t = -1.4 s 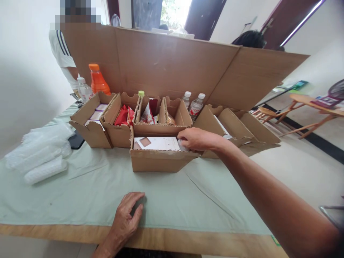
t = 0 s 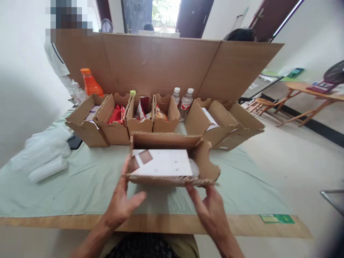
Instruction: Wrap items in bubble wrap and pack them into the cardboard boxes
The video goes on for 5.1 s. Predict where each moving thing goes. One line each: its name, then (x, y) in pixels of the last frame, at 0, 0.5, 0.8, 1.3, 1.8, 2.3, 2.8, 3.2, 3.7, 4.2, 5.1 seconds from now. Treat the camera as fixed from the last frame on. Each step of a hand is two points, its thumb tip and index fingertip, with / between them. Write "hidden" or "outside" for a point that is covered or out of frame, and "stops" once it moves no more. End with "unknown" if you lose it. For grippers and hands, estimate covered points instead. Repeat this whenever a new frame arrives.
bubble wrap piece: (194, 169) (218, 170) (220, 167) hidden hidden hidden hidden hidden hidden hidden hidden
cardboard box with white carton: (169, 163) (197, 163) (200, 160) (213, 154) (195, 137) (190, 127) (189, 124) (186, 118) stops
cardboard box with red cracker bag: (166, 115) (166, 115) (166, 115) (166, 115) (166, 115) (166, 115) (166, 115) (166, 115) (186, 167) (182, 165) (167, 146)
left hand: (141, 182)/(128, 154) (168, 165)/(164, 146) (170, 159)/(166, 148) (192, 163)/(184, 145) (178, 154)/(176, 146) (180, 158)/(179, 148) (180, 159)/(182, 150) (179, 159)/(181, 151) (145, 179)/(138, 164) (155, 185)/(146, 164) (102, 185)/(100, 183)
right hand: (185, 175)/(185, 171) (209, 189)/(214, 184) (217, 185)/(230, 160) (210, 178)/(242, 166) (190, 171)/(206, 157) (184, 157)/(186, 145) (182, 146)/(180, 144) (171, 132)/(170, 121) (218, 202)/(215, 187) (196, 184)/(197, 176) (170, 193)/(170, 182)

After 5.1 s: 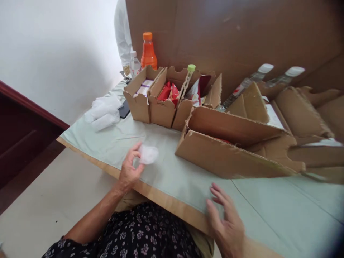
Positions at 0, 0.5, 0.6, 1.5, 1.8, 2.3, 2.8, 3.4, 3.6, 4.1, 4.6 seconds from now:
bubble wrap piece: (148, 154) (193, 190) (196, 196) (204, 198) (200, 194) (197, 193) (187, 181) (187, 181) (191, 184) (174, 189) (164, 175)
left hand: (143, 160)/(141, 158) (170, 185)/(183, 184) (164, 182)/(173, 188) (182, 193)/(177, 193) (171, 184)/(164, 184) (164, 179)/(157, 180) (148, 155)/(145, 149) (171, 185)/(175, 171) (159, 172)/(158, 159) (148, 146)/(148, 144) (149, 185)/(159, 172)
right hand: (209, 199)/(210, 187) (208, 209)/(200, 197) (217, 218)/(204, 200) (220, 208)/(231, 199) (250, 213)/(252, 207) (242, 210)/(235, 206) (241, 209)/(249, 205) (217, 203)/(219, 189) (240, 209)/(245, 201) (197, 222)/(204, 204) (170, 204)/(165, 203)

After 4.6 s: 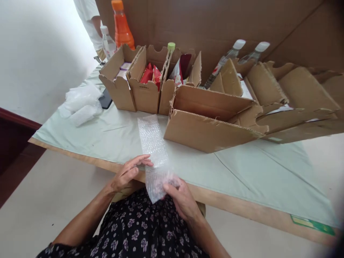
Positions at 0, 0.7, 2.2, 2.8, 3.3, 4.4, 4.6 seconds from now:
bubble wrap piece: (156, 158) (151, 143) (154, 160) (176, 179) hidden (187, 110) (187, 110)
left hand: (142, 168)/(150, 155) (145, 160)/(142, 146) (144, 167)/(145, 159) (171, 180)/(175, 174) (181, 125)/(189, 120) (182, 131)/(191, 110) (182, 139)/(166, 108)
right hand: (163, 181)/(159, 182) (162, 165)/(155, 162) (160, 163)/(156, 160) (180, 179)/(180, 177) unknown

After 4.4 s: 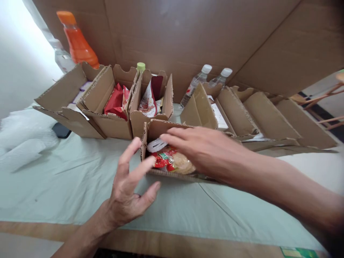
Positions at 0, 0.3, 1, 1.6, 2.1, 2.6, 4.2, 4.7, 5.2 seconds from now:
cardboard box with red cracker bag: (180, 154) (190, 157) (198, 169) (189, 194) (168, 173) (184, 161) (182, 112) stops
bubble wrap piece: (157, 145) (157, 145) (142, 143) (145, 184) (141, 181) (166, 173) hidden hidden hidden
cardboard box with white and maroon pouch: (152, 100) (152, 100) (152, 100) (152, 100) (152, 100) (152, 100) (152, 100) (151, 152) (177, 198)
left hand: (152, 178)/(156, 160) (154, 183)/(130, 145) (146, 204)/(127, 156) (154, 229)/(134, 190) (160, 246)/(142, 211) (184, 251)/(181, 210) (133, 166)/(134, 156) (112, 162)/(106, 149) (119, 208)/(122, 185)
right hand: (180, 150)/(163, 144) (257, 187)/(266, 161) (222, 231)/(233, 187) (234, 211)/(232, 181) (199, 164)/(203, 142) (202, 162)/(192, 146) (159, 138)/(163, 117) (171, 201)/(163, 201) (201, 251)/(202, 214)

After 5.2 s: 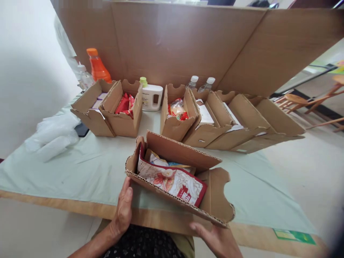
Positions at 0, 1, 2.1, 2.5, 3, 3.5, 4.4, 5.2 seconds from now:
cardboard box with white and maroon pouch: (175, 179) (189, 141) stops
bubble wrap piece: (55, 147) (55, 147) (94, 167) (126, 200) (148, 186) (153, 180) (153, 183) (133, 177)
left hand: (128, 186)/(129, 172) (181, 224)/(182, 197) (83, 163)/(84, 167) (117, 192)/(116, 193) (124, 172)/(128, 162) (139, 183)/(146, 173) (129, 174)/(130, 173) (126, 201)/(133, 186)
right hand: (194, 217)/(196, 194) (178, 186)/(181, 174) (143, 195)/(143, 183) (136, 192)/(140, 178) (177, 186)/(182, 178) (164, 186)/(160, 175) (174, 177)/(174, 176) (143, 207)/(139, 200)

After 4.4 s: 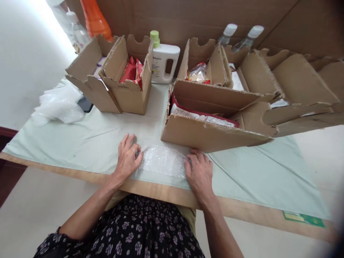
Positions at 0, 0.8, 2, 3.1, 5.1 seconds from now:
cardboard box with white and maroon pouch: (214, 118) (214, 118) (214, 118) (214, 118) (223, 118)
bubble wrap piece: (163, 162) (141, 156) (140, 148) (141, 153) hidden
left hand: (139, 152)/(139, 152) (136, 178)/(143, 165) (134, 161)/(135, 147) (133, 161)/(137, 159) (204, 128)/(204, 116)
right hand: (186, 158)/(185, 157) (154, 184)/(149, 178) (157, 162)/(158, 152) (152, 162)/(147, 157) unknown

